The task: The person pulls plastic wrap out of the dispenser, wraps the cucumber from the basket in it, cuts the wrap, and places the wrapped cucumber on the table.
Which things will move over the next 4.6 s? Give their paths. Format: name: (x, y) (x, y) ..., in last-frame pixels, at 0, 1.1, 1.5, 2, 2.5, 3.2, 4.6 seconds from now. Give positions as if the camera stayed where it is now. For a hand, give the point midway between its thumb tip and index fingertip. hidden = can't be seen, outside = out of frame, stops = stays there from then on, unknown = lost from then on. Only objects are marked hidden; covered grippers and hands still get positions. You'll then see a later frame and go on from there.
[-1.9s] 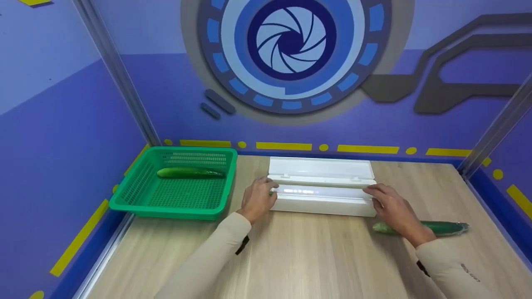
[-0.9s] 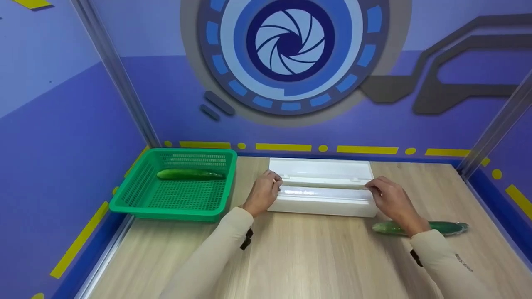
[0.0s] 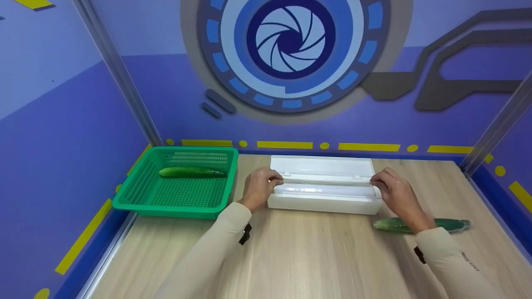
clear plastic wrap sheet: (326, 184) (329, 175) (329, 176) (332, 182) (332, 204) (331, 223) (327, 240)
left hand: (286, 184) (286, 168) (285, 168) (286, 174) (285, 210) (284, 242) (283, 261)
right hand: (374, 186) (386, 174) (390, 176) (399, 185) (399, 214) (392, 242) (378, 268)

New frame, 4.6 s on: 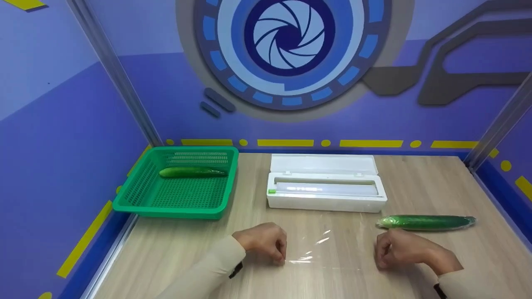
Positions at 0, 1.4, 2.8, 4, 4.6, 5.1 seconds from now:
left hand: (285, 261) (293, 258) (272, 214) (217, 168) (202, 171) (204, 173)
right hand: (382, 267) (372, 256) stops

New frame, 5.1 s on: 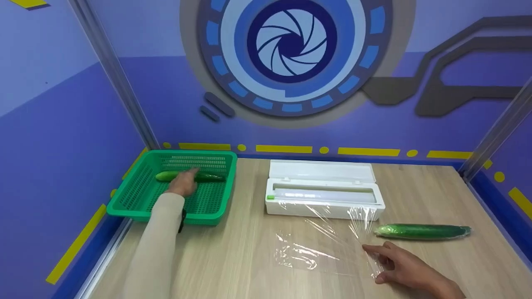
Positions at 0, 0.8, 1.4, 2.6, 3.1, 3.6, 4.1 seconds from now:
green cucumber: (190, 176) (190, 176) (190, 176) (185, 190) (186, 182) (195, 173) (227, 174)
left hand: (201, 178) (201, 182) (202, 181) (197, 194) (200, 182) (217, 168) (246, 171)

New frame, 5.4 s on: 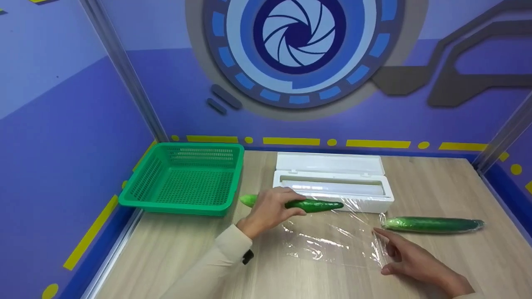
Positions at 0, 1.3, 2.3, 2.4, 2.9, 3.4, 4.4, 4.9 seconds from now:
green cucumber: (292, 203) (332, 234) (332, 238) stops
left hand: (309, 208) (348, 240) (348, 241) (347, 242) (345, 245) (341, 246) stops
right hand: (378, 251) (378, 249) (377, 249) (378, 250) (378, 249) (378, 250) (389, 259) (389, 269)

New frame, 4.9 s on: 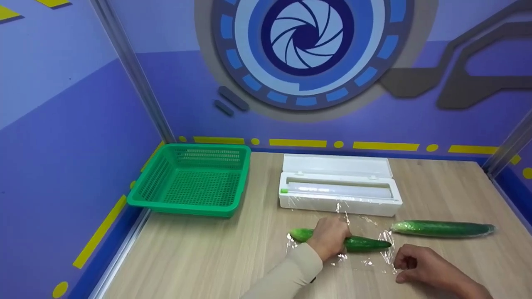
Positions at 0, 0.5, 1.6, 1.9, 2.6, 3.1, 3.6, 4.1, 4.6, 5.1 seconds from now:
clear plastic wrap sheet: (343, 239) (343, 238) (344, 233) (345, 233) (344, 229) (344, 228) stops
left hand: (348, 249) (347, 248) (349, 249) (350, 249) (347, 247) (349, 247) (349, 248) (350, 246) (345, 248) (307, 264)
right hand: (397, 273) (398, 274) (398, 261) (396, 256) (389, 240) (384, 237) (383, 241) (379, 252) stops

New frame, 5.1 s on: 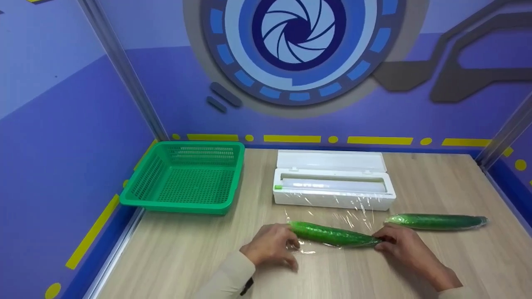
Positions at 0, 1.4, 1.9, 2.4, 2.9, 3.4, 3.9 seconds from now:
left hand: (301, 259) (296, 231) (295, 227) (295, 226) (296, 230) stops

